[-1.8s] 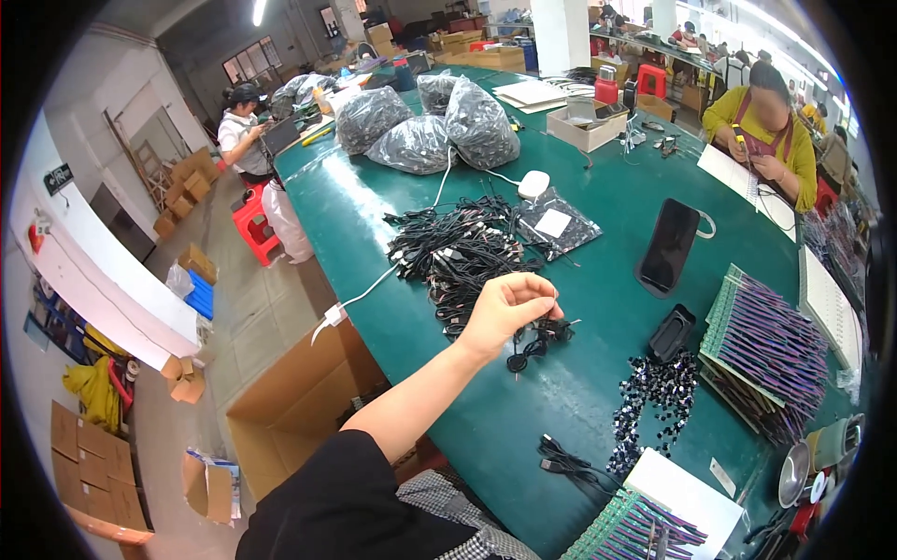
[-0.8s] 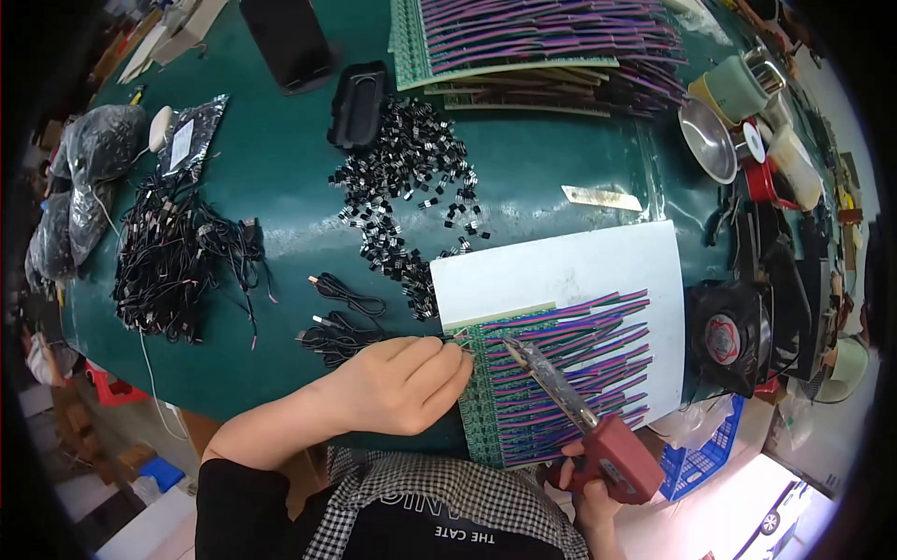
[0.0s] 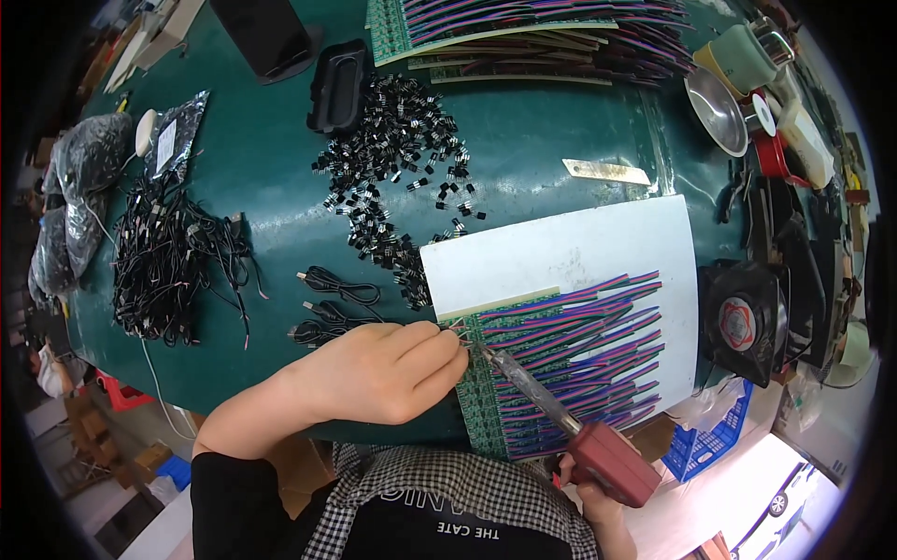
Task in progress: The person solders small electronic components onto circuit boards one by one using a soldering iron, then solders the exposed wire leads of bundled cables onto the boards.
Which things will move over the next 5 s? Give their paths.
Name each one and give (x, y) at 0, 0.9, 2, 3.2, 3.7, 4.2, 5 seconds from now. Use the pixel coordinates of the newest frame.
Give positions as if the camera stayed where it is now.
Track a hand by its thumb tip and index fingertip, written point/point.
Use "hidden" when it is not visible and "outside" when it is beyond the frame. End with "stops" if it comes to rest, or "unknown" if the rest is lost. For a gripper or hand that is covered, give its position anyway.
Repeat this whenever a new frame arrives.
red-handled soldering iron: (589, 442) (595, 439) (593, 442) (622, 423) (622, 425) (601, 437) (581, 446)
bundled black USB cable: hidden hidden hidden (311, 325) (330, 369) (324, 362) (329, 356)
bundled black USB cable: hidden hidden hidden (323, 338) (326, 374) (321, 361) (321, 361)
left hand: (427, 367)/(451, 351) (428, 364)/(454, 345) (436, 368)/(446, 356) (341, 332)/(339, 322) (372, 351)/(376, 339) (442, 374)/(452, 368) (433, 385)/(440, 371)
right hand: (561, 489)/(581, 429) (566, 489)/(581, 424) (558, 489)/(575, 435) (614, 482)/(620, 420) (612, 484)/(622, 421) (584, 491)/(592, 427) (553, 490)/(574, 434)

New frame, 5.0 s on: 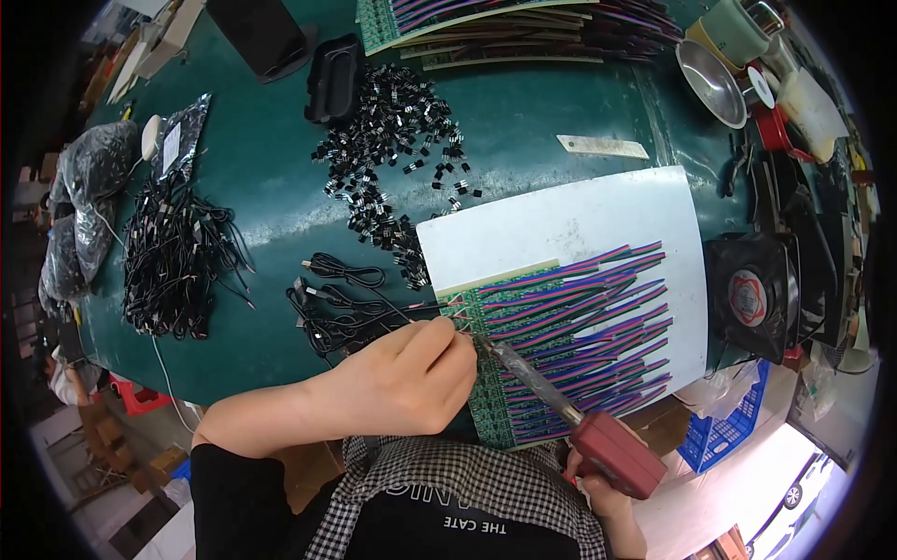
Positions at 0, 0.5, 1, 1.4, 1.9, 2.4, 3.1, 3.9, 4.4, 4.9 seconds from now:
red-handled soldering iron: (591, 431) (603, 430) (593, 436) (588, 435) (593, 437) (625, 424) (616, 432) (616, 432) (615, 433) (601, 435)
bundled black USB cable: (328, 336) (331, 336) (331, 336) (331, 335) (333, 335) (350, 338) stops
bundled black USB cable: (324, 346) (324, 346) (324, 346) (324, 346) (324, 346) (348, 353) (338, 358) (345, 364) (344, 360) (360, 364)
left hand: (435, 367)/(442, 352) (435, 364)/(443, 348) (442, 359)/(460, 352) (441, 362)/(459, 351) (440, 360)/(459, 349) (322, 381)/(347, 365) (448, 366)/(459, 354) (439, 385)/(461, 361) (442, 380)/(461, 357) (445, 378)/(464, 355)
right hand: (563, 477)/(584, 419) (581, 482)/(585, 426) (577, 489)/(589, 422) (563, 486)/(581, 427) (562, 481)/(580, 432) (623, 480)/(613, 422) (604, 492)/(602, 423) (601, 491)/(601, 422) (595, 492)/(596, 422) (583, 491)/(580, 439)

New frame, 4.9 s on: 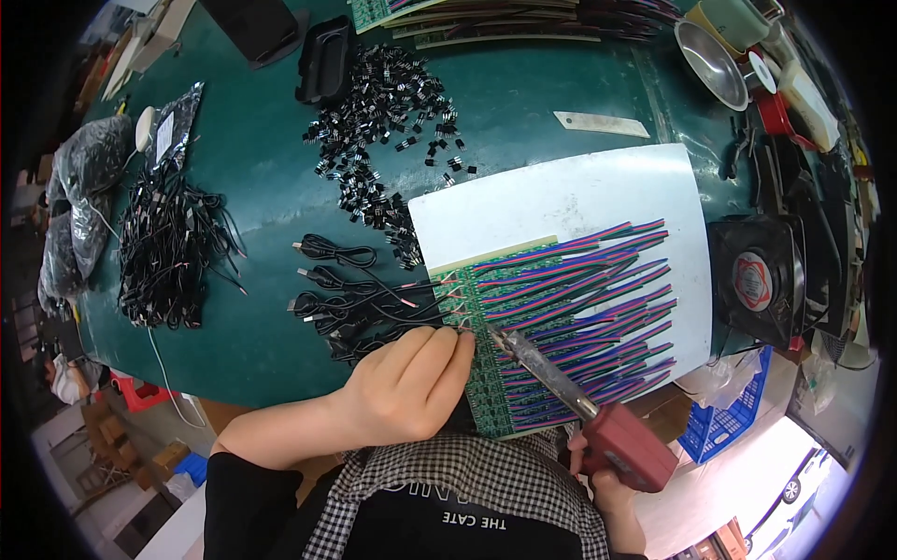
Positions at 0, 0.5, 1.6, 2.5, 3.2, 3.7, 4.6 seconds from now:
red-handled soldering iron: (603, 423) (596, 427) (591, 431) (637, 410) (634, 414) (636, 414) (597, 435)
bundled black USB cable: hidden hidden hidden (188, 251) (201, 231) (214, 250) (343, 295)
left hand: (441, 362)/(460, 337) (448, 351)/(458, 333) (441, 360)/(461, 339) (435, 363)/(452, 329) (260, 271)/(254, 256) (286, 274)/(282, 265) (445, 360)/(456, 351)
right hand: (585, 481)/(581, 427) (570, 482)/(583, 420) (568, 486)/(582, 420) (627, 471)/(618, 413) (619, 475)/(620, 410) (632, 474)/(629, 413) (579, 489)/(590, 422)

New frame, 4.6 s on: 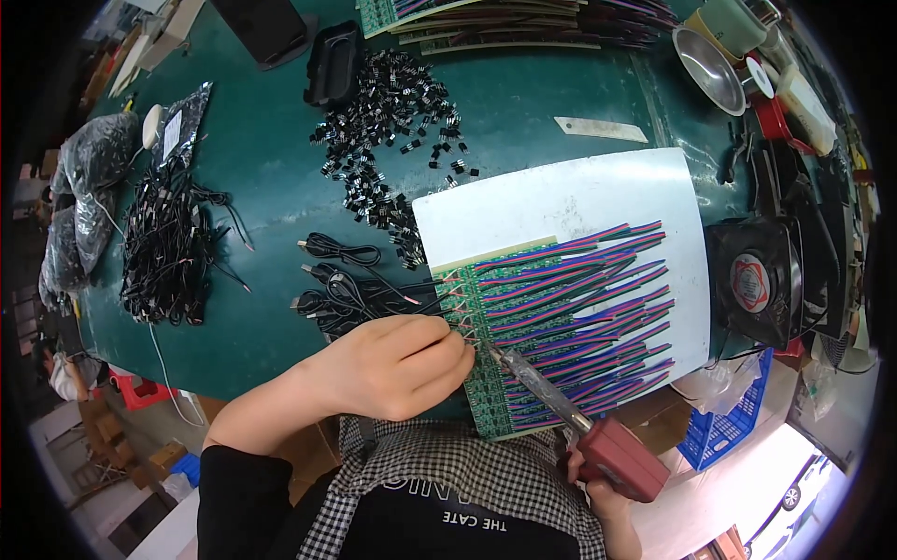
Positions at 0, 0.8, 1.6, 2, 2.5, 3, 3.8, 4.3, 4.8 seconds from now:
red-handled soldering iron: (596, 437) (592, 438) (597, 443) (589, 444) (629, 422) (624, 424) (604, 444) stops
bundled black USB cable: (207, 199) (207, 199) (207, 199) (207, 199) (207, 199) (208, 246) (373, 345) stops
left hand: (445, 358)/(456, 349) (438, 358)/(463, 347) (445, 364)/(458, 354) (449, 365)/(458, 352) (430, 350)/(444, 337) (276, 267)/(273, 253) (447, 376)/(464, 362) (447, 379)/(464, 360) (449, 383)/(469, 363)
right hand: (577, 490)/(590, 424) (567, 489)/(583, 427) (580, 494)/(584, 432) (566, 497)/(586, 432) (617, 479)/(607, 424) (621, 486)/(613, 425) (593, 494)/(586, 445) (580, 495)/(588, 437) (590, 492)/(581, 451)

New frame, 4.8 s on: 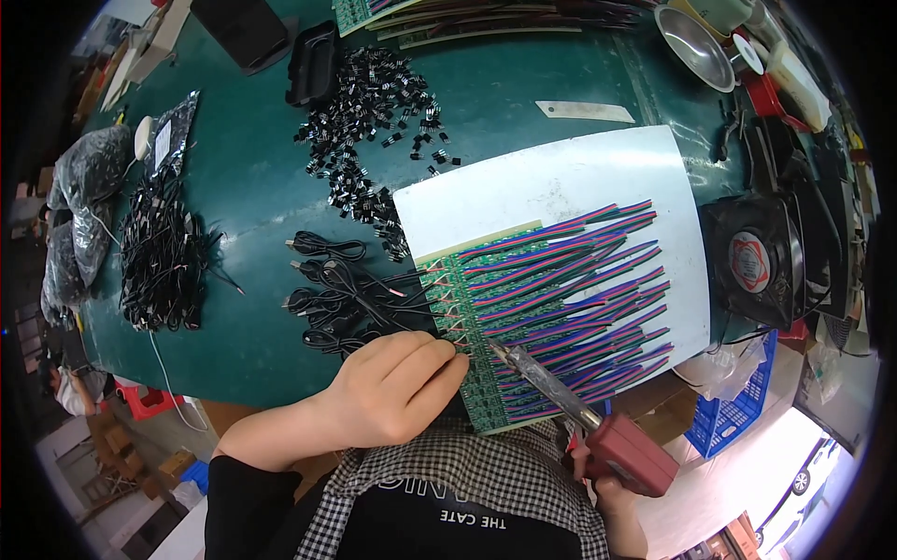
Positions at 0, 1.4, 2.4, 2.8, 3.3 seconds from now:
right hand: (592, 485)/(582, 442) (580, 493)/(592, 432) (587, 493)/(587, 438) (576, 489)/(588, 426) (564, 483)/(579, 430)

